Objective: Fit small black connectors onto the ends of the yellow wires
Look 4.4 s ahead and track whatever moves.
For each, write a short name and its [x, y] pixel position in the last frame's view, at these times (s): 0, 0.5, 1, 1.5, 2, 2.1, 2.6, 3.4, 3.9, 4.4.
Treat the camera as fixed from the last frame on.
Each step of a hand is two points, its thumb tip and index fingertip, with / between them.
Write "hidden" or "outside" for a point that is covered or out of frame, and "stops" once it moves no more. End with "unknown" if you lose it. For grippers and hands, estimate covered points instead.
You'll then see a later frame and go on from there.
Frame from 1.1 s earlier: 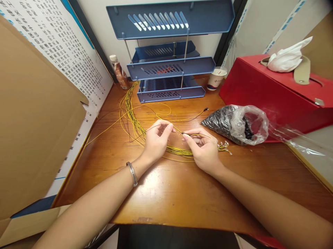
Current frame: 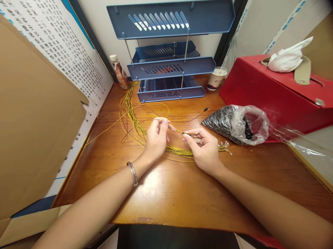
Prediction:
left hand: [168, 119]/[169, 125] [180, 127]/[180, 136] [178, 125]/[177, 133] [176, 124]/[177, 133] [177, 125]/[177, 133] [180, 128]/[180, 134] [180, 128]/[180, 136] [179, 126]/[177, 135] [181, 128]/[179, 136] [182, 129]/[180, 137]
right hand: [183, 135]/[184, 135] [182, 135]/[184, 135] [183, 136]/[184, 135] [183, 137]/[184, 135] [182, 137]/[183, 135] [182, 137]/[183, 136] [182, 137]/[182, 136] [184, 134]/[185, 127] stops

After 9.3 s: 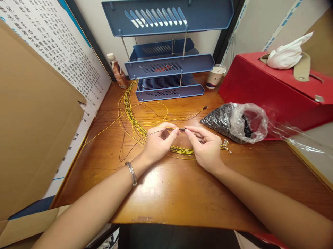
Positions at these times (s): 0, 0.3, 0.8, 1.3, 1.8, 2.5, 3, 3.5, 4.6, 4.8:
small black connector: [183, 129] [183, 129] [183, 129] [184, 129] [184, 130] [186, 131] [190, 133] [195, 128] [222, 116] [212, 121]
yellow and brown wire pair: [160, 129] [160, 129] [161, 129] [161, 130] [163, 136] [162, 136] [161, 127] [162, 126] [178, 122] [173, 121]
left hand: [180, 129]/[178, 131] [179, 129]/[178, 131] [179, 130]/[178, 132] [179, 130]/[179, 133] [182, 133]/[181, 134] [182, 132]/[183, 137] [178, 125]/[177, 133] [184, 134]/[184, 140] [175, 124]/[176, 124] [181, 131]/[179, 118]
right hand: [184, 132]/[183, 129] [183, 133]/[183, 129] [184, 133]/[183, 129] [185, 133]/[183, 129] [187, 133]/[184, 130] [183, 136]/[184, 128] [184, 135]/[187, 134] [188, 129]/[191, 128] [211, 115]/[214, 115] [203, 121]/[207, 120]

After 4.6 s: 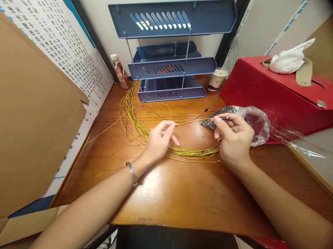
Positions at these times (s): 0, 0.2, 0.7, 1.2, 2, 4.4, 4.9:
small black connector: [224, 119] [214, 124] [200, 132] [202, 124] hidden hidden hidden
yellow and brown wire pair: [180, 124] [175, 123] [174, 135] [173, 133] [169, 125] [152, 140] [156, 131]
left hand: [177, 125]/[177, 126] [183, 133]/[181, 119] [184, 137]/[185, 137] [180, 135]/[181, 134] [170, 128]/[172, 127] [120, 62]/[117, 69] unknown
right hand: [213, 118]/[216, 118] [205, 123]/[209, 122] [193, 134]/[193, 133] [196, 124]/[193, 125] [206, 111]/[204, 112] [207, 121]/[205, 123] unknown

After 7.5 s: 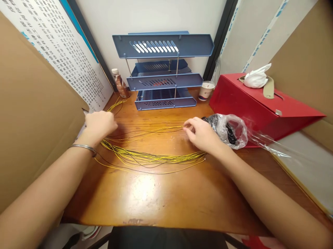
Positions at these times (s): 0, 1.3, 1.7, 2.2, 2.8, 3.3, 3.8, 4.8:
bundle of yellow and brown wires: [127, 154] [120, 150] stops
single yellow wire: hidden [121, 172] [119, 181] [118, 182] [118, 182] [183, 145] stops
left hand: [124, 124]/[120, 124] [182, 158]/[182, 159] [184, 153]/[187, 153] [181, 149]/[184, 151] [181, 149]/[183, 150] [181, 150]/[183, 155] [182, 150]/[184, 155] [180, 148]/[183, 152]
right hand: [186, 129]/[184, 128] [202, 152]/[202, 155] [183, 145]/[182, 146] [178, 146]/[181, 145] [179, 144]/[180, 139] [196, 127]/[194, 130] [189, 133]/[188, 137] [191, 130]/[190, 134]

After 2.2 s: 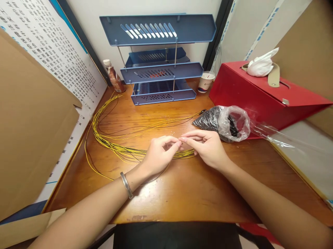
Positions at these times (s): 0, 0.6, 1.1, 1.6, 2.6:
single yellow wire: [118, 180] [118, 180] [183, 140] stops
right hand: [179, 141]/[181, 139] [180, 139]/[180, 134] [197, 120]/[195, 123] [190, 126]/[188, 131] [192, 123]/[190, 128]

